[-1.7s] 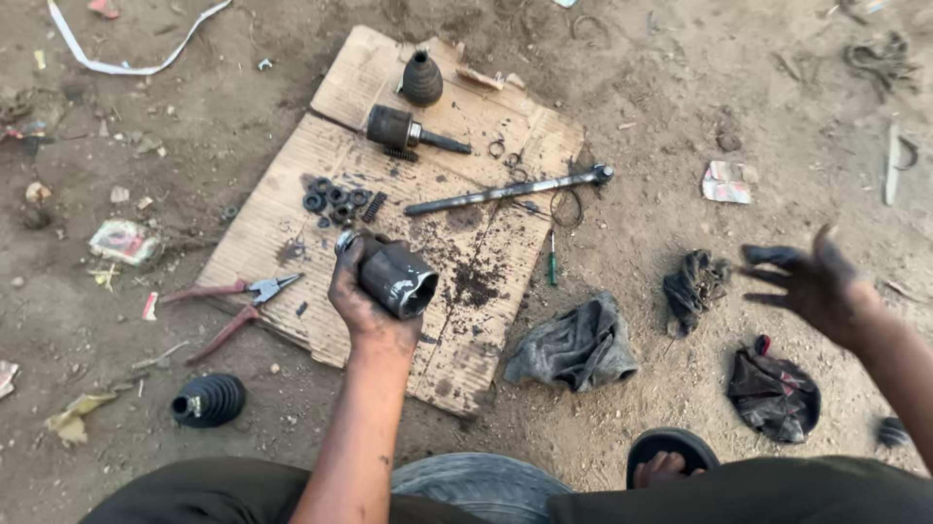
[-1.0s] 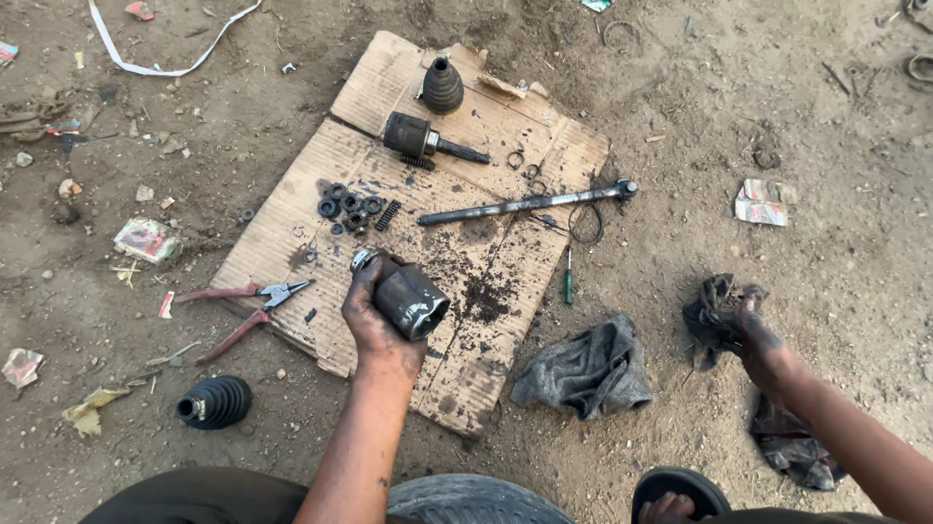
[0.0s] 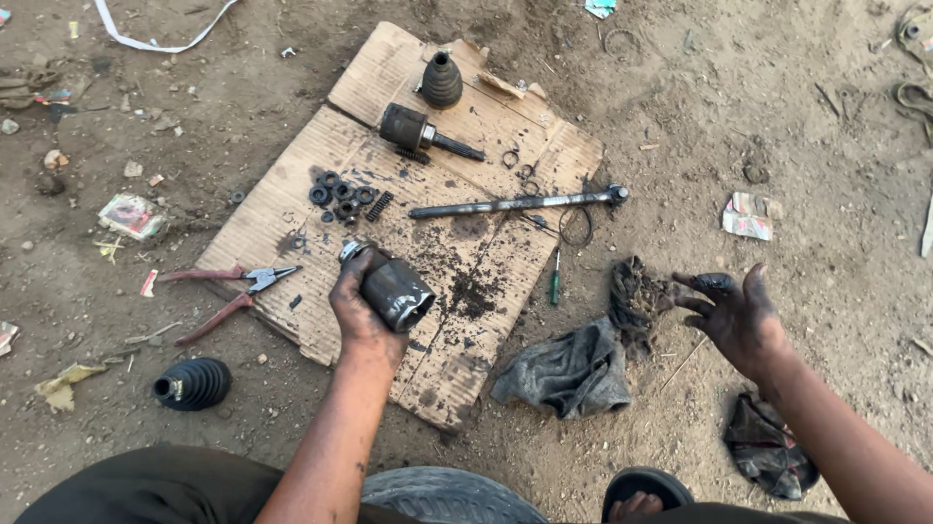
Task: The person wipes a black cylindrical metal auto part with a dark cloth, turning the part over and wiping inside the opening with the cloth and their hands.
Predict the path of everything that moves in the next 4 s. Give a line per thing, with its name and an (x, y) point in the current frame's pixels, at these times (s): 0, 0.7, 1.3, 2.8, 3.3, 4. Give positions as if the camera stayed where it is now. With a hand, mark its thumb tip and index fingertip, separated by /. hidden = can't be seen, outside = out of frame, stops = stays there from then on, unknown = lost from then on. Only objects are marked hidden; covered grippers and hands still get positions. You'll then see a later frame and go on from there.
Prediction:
black cylindrical metal joint housing: (394, 291) (403, 294) (404, 293) (415, 289) stops
small greasy black rag wad: (637, 298) (619, 293) (616, 296) (566, 264) (567, 260) (559, 256)
left hand: (365, 253)/(375, 250) (385, 256)/(388, 253) (387, 262)/(390, 259) (395, 251)/(407, 256) stops
right hand: (759, 261)/(686, 280) (626, 325)/(645, 274) (606, 333)/(595, 298) (568, 269)/(608, 224) (569, 271)/(557, 249) (577, 273)/(572, 256)

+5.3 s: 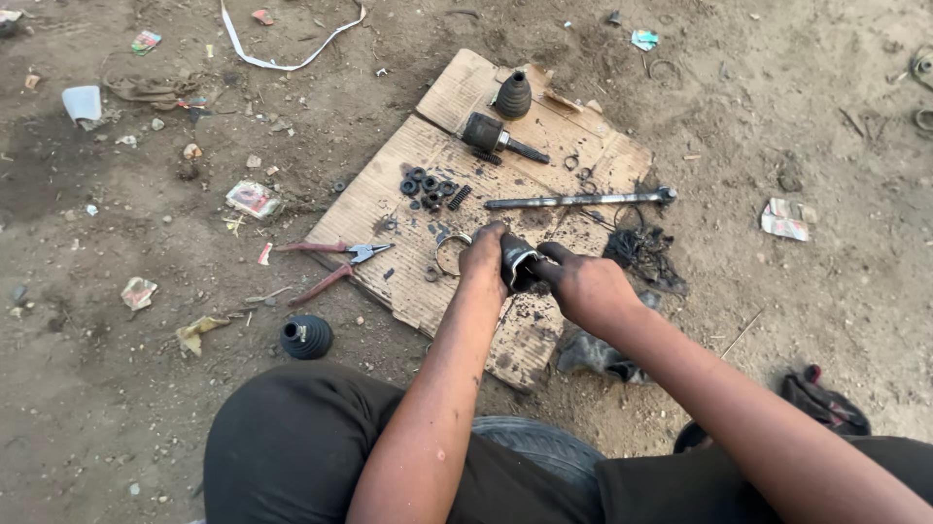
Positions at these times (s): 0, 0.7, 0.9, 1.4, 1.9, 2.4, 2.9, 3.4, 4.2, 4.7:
black cylindrical metal joint housing: (518, 262) (501, 252) (488, 239) (497, 229) (475, 226) (503, 238) (503, 248) (493, 251) (506, 240) (494, 242)
left hand: (500, 225)/(504, 233) (475, 222)/(485, 226) (456, 210)/(463, 212) (468, 193)/(463, 188) (444, 190)/(454, 192) (477, 210)/(497, 220) (488, 213)/(495, 219) (482, 217)/(466, 241) (509, 216)/(468, 229) (488, 209)/(459, 229)
right hand: (562, 283)/(531, 271) (533, 291)/(529, 258) (519, 287)/(506, 255) (504, 300)/(483, 255) (543, 269)/(534, 215) (561, 245)/(559, 198) (543, 268)/(550, 208) (548, 293)/(523, 252) (527, 289)/(529, 258) (526, 286)/(522, 245)

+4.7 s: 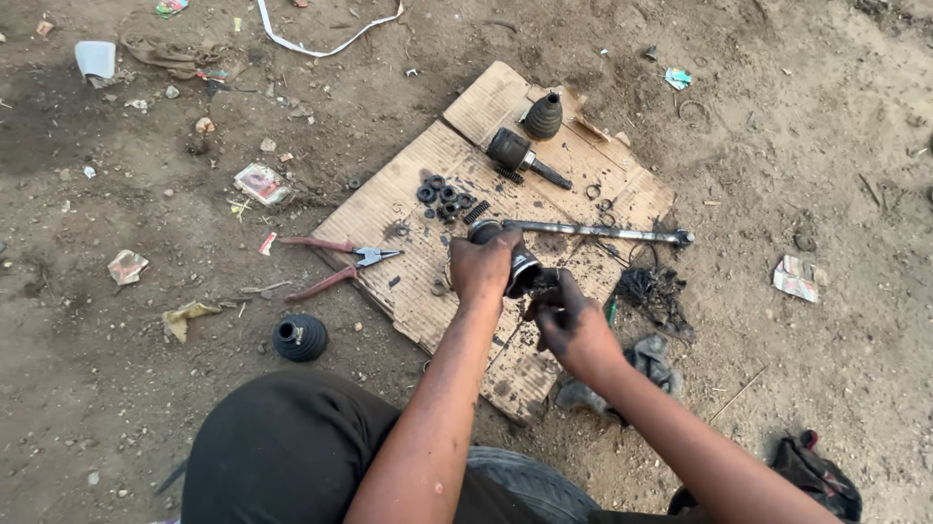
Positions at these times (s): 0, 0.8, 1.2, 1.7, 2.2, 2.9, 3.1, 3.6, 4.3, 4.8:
black cylindrical metal joint housing: (516, 265) (524, 280) (507, 281) (511, 276) (527, 286) (532, 286) (534, 285) (507, 270) (492, 284) (498, 286)
small greasy black rag wad: (653, 295) (653, 295) (653, 295) (653, 295) (653, 295) (653, 295) (653, 295) (653, 295) (630, 277) (629, 286)
left hand: (516, 231)/(481, 245) (528, 252)/(491, 259) (498, 238)/(494, 253) (488, 245)/(506, 256) (515, 249)/(519, 262) (526, 252)/(513, 259) (535, 256)/(510, 264) (498, 236)/(474, 244) (487, 246)/(466, 253) (495, 243)/(476, 247)
right hand: (544, 317)/(545, 273) (540, 340)/(541, 297) (546, 330)/(546, 292) (552, 318)/(553, 274) (542, 328)/(544, 284) (539, 336)/(544, 305) (540, 334)/(543, 310) (571, 331)/(550, 311) (630, 311)/(633, 263) (635, 303)/(625, 278)

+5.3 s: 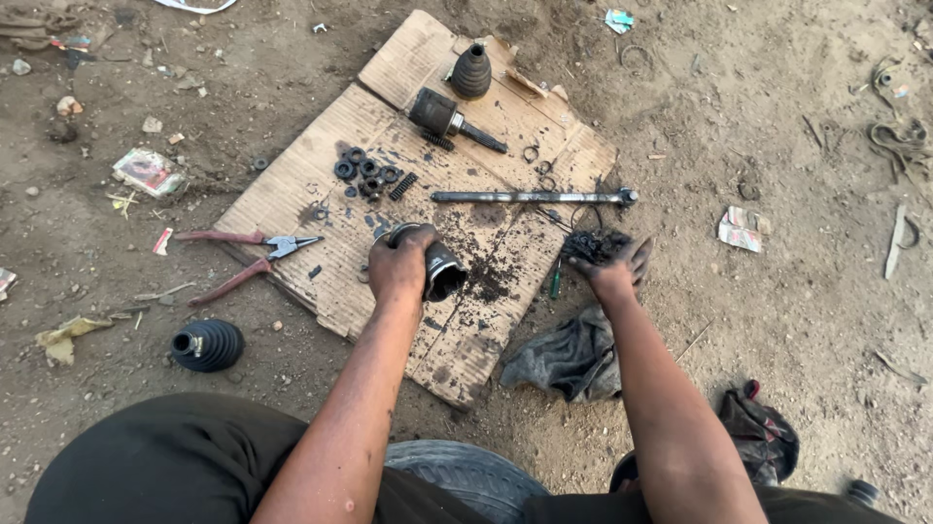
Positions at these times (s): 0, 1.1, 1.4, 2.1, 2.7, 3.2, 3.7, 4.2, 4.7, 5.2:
black cylindrical metal joint housing: (439, 269) (436, 272) (436, 276) (442, 274) (452, 291) (462, 308) stops
left hand: (433, 237)/(407, 241) (434, 241)/(400, 249) (435, 242)/(402, 249) (440, 237)/(413, 249) (435, 255)/(457, 265) (440, 263)/(471, 284) (444, 260)/(465, 282) (445, 263)/(449, 275) (440, 256)/(458, 265) (447, 258)/(451, 268)
right hand: (573, 257)/(637, 230) (588, 276)/(625, 248) (602, 279)/(603, 261) (593, 270)/(646, 247) (489, 339)/(469, 292) (512, 358)/(484, 351) (503, 350)/(477, 343) (507, 346)/(485, 336) (515, 344)/(475, 322) (491, 350)/(463, 322)

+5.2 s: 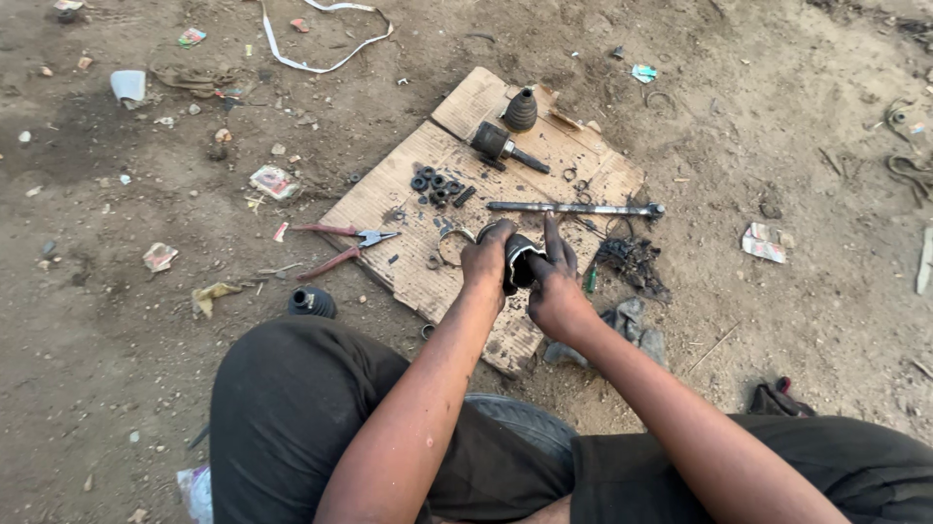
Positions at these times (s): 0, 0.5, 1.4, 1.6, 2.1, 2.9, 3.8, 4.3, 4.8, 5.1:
black cylindrical metal joint housing: (520, 261) (529, 245) (462, 211) (462, 217) (467, 227) (477, 234) (480, 235) (478, 239) (509, 218) (499, 233)
left hand: (508, 223)/(508, 238) (516, 222)/(511, 220) (408, 168)/(439, 177) (417, 171)/(443, 181) (422, 179)/(446, 183) (445, 189)/(458, 197) (451, 188)/(462, 196) (448, 190)/(459, 200) (494, 206)/(492, 196) (480, 201)/(499, 209)
right hand: (542, 291)/(520, 270) (548, 287)/(543, 247) (598, 240)/(592, 218) (653, 250)/(650, 234) (660, 291)/(664, 272) (645, 241)/(658, 222) (639, 262)/(634, 246) (639, 264)/(659, 250) (674, 248)/(637, 203) (574, 242)/(576, 203)

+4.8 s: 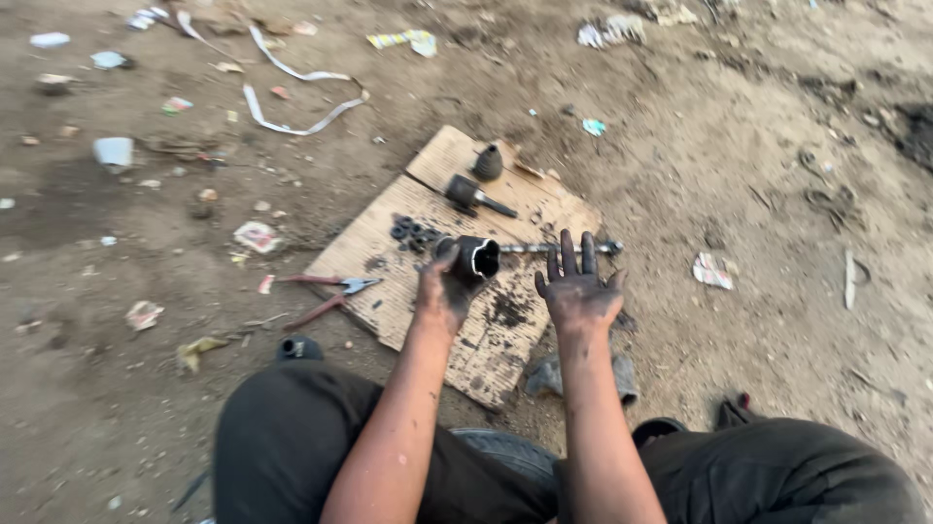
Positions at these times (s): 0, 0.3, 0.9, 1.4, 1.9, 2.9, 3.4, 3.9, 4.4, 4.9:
black cylindrical metal joint housing: (472, 259) (464, 274) (470, 271) (469, 283) (463, 281) (426, 260) (424, 284) (428, 283) (437, 276) (459, 307)
dark gray cloth: (551, 378) (551, 378) (551, 378) (551, 378) (551, 378) (551, 378) (551, 378) (551, 378) (569, 373) (586, 322)
left hand: (458, 249)/(456, 240) (445, 246)/(463, 252) (456, 245)/(438, 256) (469, 251)/(438, 263) (465, 249)/(435, 262) (413, 231)/(405, 251) (407, 257)/(413, 255) (414, 252)/(424, 257) (427, 244)/(432, 253) (450, 275)/(458, 279)
right hand: (622, 278)/(587, 239) (532, 279)/(531, 244) (505, 302)/(482, 265) (519, 297)/(482, 288) (499, 320)/(479, 275) (588, 298)/(599, 273) (571, 315)/(569, 290) (579, 300)/(580, 272) (599, 355)/(618, 346) (634, 294)/(625, 274)

